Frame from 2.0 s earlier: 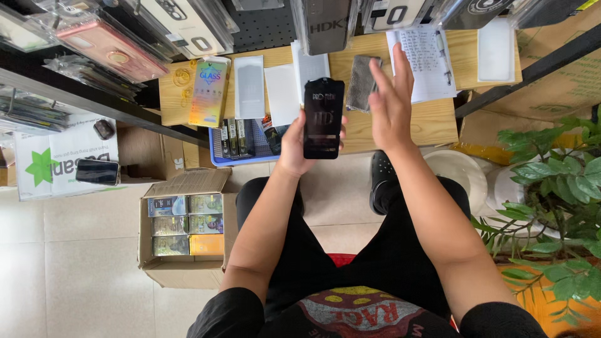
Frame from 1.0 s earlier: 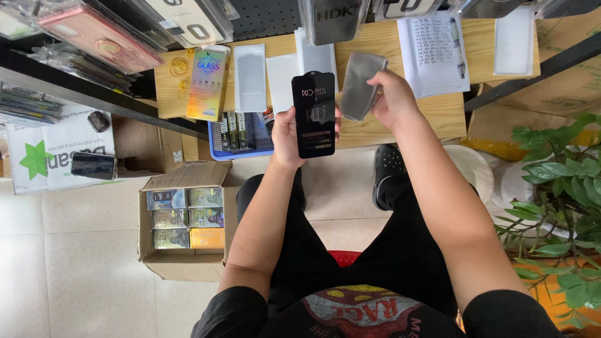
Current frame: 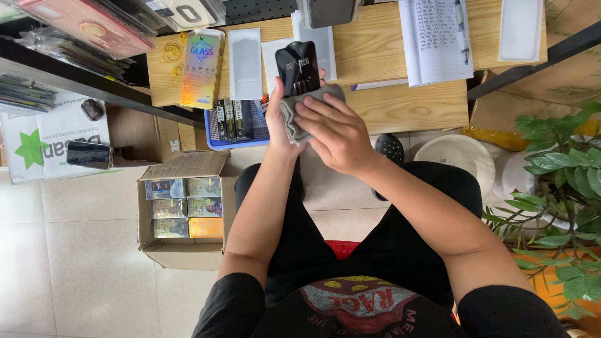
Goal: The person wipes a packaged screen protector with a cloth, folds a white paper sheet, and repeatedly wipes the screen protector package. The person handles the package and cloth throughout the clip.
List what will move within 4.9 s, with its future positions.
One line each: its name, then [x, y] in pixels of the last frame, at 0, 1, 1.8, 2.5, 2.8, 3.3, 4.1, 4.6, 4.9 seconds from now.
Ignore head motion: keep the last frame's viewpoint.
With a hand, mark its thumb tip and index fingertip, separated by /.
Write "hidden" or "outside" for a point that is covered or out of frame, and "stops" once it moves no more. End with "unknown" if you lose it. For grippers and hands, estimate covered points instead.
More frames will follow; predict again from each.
black glass screen protector: [300, 77] [327, 106] [341, 111] [310, 84] [290, 82] [334, 128] [325, 126] [287, 76] [271, 75]
gray cleaning cloth: [308, 112] [354, 81] [362, 70] [307, 116] [304, 140] [338, 72] [333, 78] [307, 114] [309, 126]
left hand: [276, 79]/[317, 72] [314, 95]/[332, 74] [335, 100]/[351, 80] [291, 82]/[322, 70] [268, 73]/[295, 52] [330, 92]/[338, 67] [317, 90]/[327, 63] [263, 72]/[298, 55] [245, 67]/[269, 40]
right hand: [308, 133]/[296, 118] [352, 81]/[368, 79] [365, 72]/[370, 69] [319, 107]/[313, 103] [311, 130]/[306, 129] [338, 90]/[330, 72] [330, 101]/[322, 82] [300, 145]/[286, 134] [321, 122]/[317, 123]

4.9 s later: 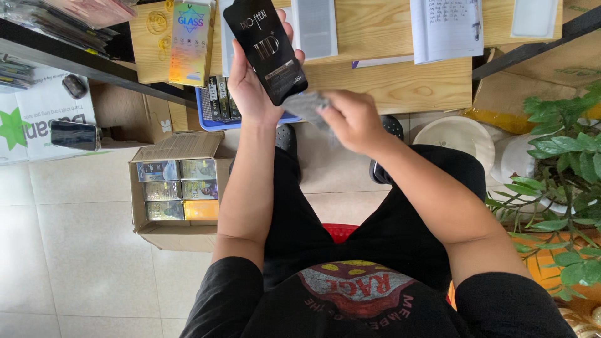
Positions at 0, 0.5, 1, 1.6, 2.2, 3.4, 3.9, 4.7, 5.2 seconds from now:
black glass screen protector: [266, 51] [299, 67] [332, 83] [392, 54] [388, 58] [397, 70] [387, 68] stops
gray cleaning cloth: [308, 109] [377, 33] [387, 13] stops
white paper sleeve: [277, 41] [277, 41] [277, 41] [278, 43] [277, 21] [349, 71] [341, 66] stops
left hand: [237, 41]/[264, 9] [273, 53]/[309, 27] [307, 60]/[338, 47] [294, 79]/[281, 67] [296, 62]/[279, 49] [326, 86]/[316, 58] [334, 83]/[330, 70] [337, 85]/[335, 71] [334, 88]/[333, 71]
right hand: [321, 104]/[316, 105] [384, 23]/[385, 1] [368, 57]/[348, 26] [419, 29]/outside [415, 33]/[385, 6] [427, 40]/[395, 14] [413, 33]/[379, 17] [412, 35]/[377, 17] [412, 33]/[377, 12]

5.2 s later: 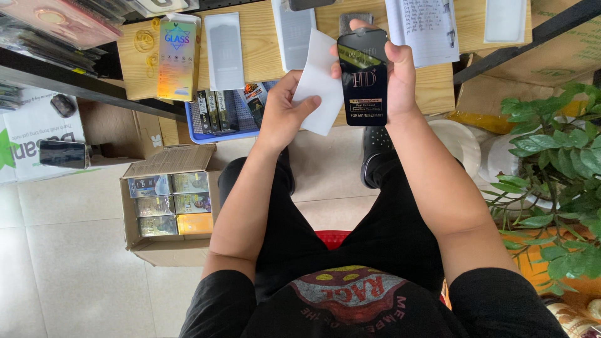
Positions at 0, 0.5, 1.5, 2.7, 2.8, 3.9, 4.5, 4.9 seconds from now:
black glass screen protector: [364, 78] [385, 50] [407, 47] hidden hidden hidden hidden hidden
white paper sleeve: [318, 82] [321, 91] [345, 129] [332, 102] [332, 102] [316, 75] [324, 81] [319, 69]
left hand: [317, 98]/[316, 82] [313, 92]/[302, 106] [344, 124]/[348, 124] [322, 86]/[327, 90] [323, 87]/[325, 94] [309, 79]/[307, 75] [301, 87]/[309, 83] [301, 76]/[304, 59]
right hand: [387, 44]/[354, 26] [421, 15]/[384, 2] [451, 11]/outside [364, 55]/[338, 55] [360, 58]/[338, 59] [328, 73]/[329, 69] [336, 85]/[335, 74] [331, 72]/[329, 74]

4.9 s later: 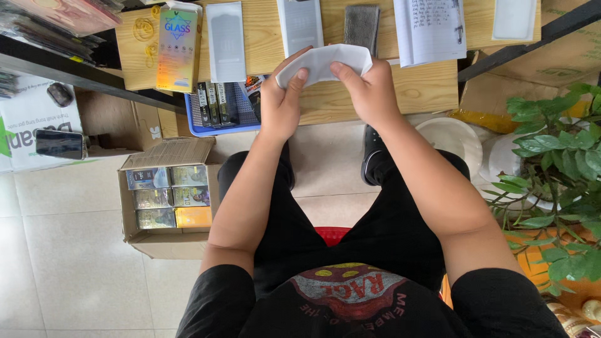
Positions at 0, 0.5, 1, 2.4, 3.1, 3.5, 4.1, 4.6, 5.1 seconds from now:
white paper sleeve: [323, 62] [327, 66] [319, 66] [326, 77] [322, 76] [324, 75] [328, 55] [327, 58] [322, 48]
left hand: [304, 70]/[308, 51] [303, 77]/[306, 60] [293, 64]/[290, 59] [317, 84]/[315, 82] [308, 79]/[311, 69] [313, 80]/[311, 77] [277, 70]/[283, 53] [275, 76]/[283, 60] [288, 62]/[287, 66]
right hand: [335, 66]/[333, 67] [335, 69]/[339, 79] [346, 61]/[341, 62] [335, 82]/[335, 80] [332, 75]/[333, 58] [330, 73]/[332, 69] [366, 50]/[369, 42] [362, 53]/[363, 65] [369, 39]/[376, 45]

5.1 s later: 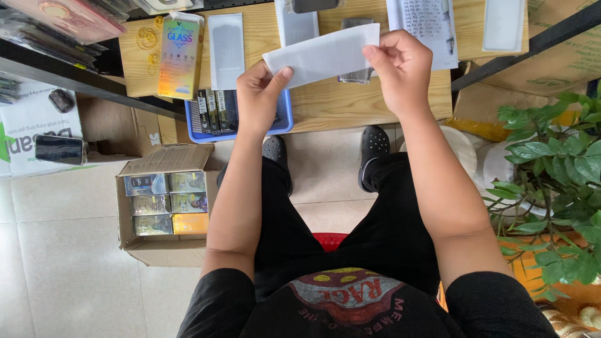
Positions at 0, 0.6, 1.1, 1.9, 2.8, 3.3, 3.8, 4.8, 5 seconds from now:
white paper sleeve: [321, 56] [326, 59] [317, 57] [294, 41] [296, 35] stops
white paper sleeve: [226, 52] [226, 52] [226, 52] [226, 52] [224, 52] [266, 78] [340, 115] [304, 84] [310, 85]
left hand: [288, 69]/[287, 73] [337, 100]/[340, 86] [332, 108]/[324, 81] [307, 85]/[287, 62] [231, 75]/[213, 85] [277, 103]/[270, 99] [314, 131]/[315, 130] [297, 51]/[316, 71] [308, 57]/[323, 75]
right hand: [366, 48]/[373, 53] [344, 59]/[340, 59] [331, 70]/[326, 62] [303, 83]/[300, 60] [308, 88]/[308, 75] [317, 109]/[318, 100] [340, 130]/[339, 131] [308, 106]/[314, 120] [310, 110]/[313, 111]

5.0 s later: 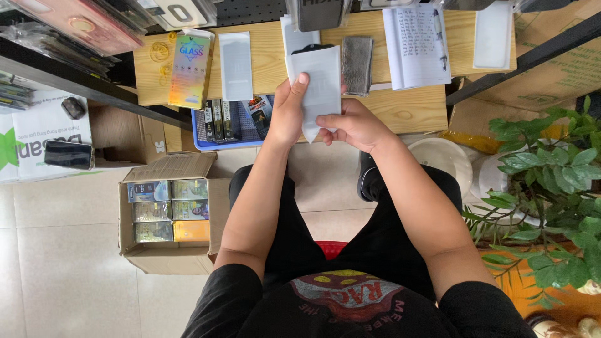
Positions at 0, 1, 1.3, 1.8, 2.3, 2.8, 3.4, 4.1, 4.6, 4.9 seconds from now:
white paper sleeve: [316, 93] [340, 95] [327, 98] [260, 73] [278, 74] stops
black glass screen protector: [314, 49] [347, 78] [425, 64] [383, 85] [376, 90] [343, 110] [302, 90] [325, 107] [318, 100] [335, 114]
left hand: [314, 69]/[327, 86] [338, 119]/[342, 79] [317, 120]/[324, 97] [252, 73]/[229, 50] [318, 84]/[328, 88] [322, 91]/[358, 94] [274, 74]/[317, 70] [307, 87]/[340, 93] [294, 80]/[335, 79] [319, 91]/[348, 113]
right hand: [314, 118]/[317, 119] [347, 87]/[346, 62] [473, 45]/[437, 27] [414, 51]/[378, 42] [405, 55]/[375, 39] [370, 75]/[344, 57] [314, 150]/[292, 121] [338, 123]/[339, 78] [319, 139]/[297, 103] [345, 113]/[333, 74]

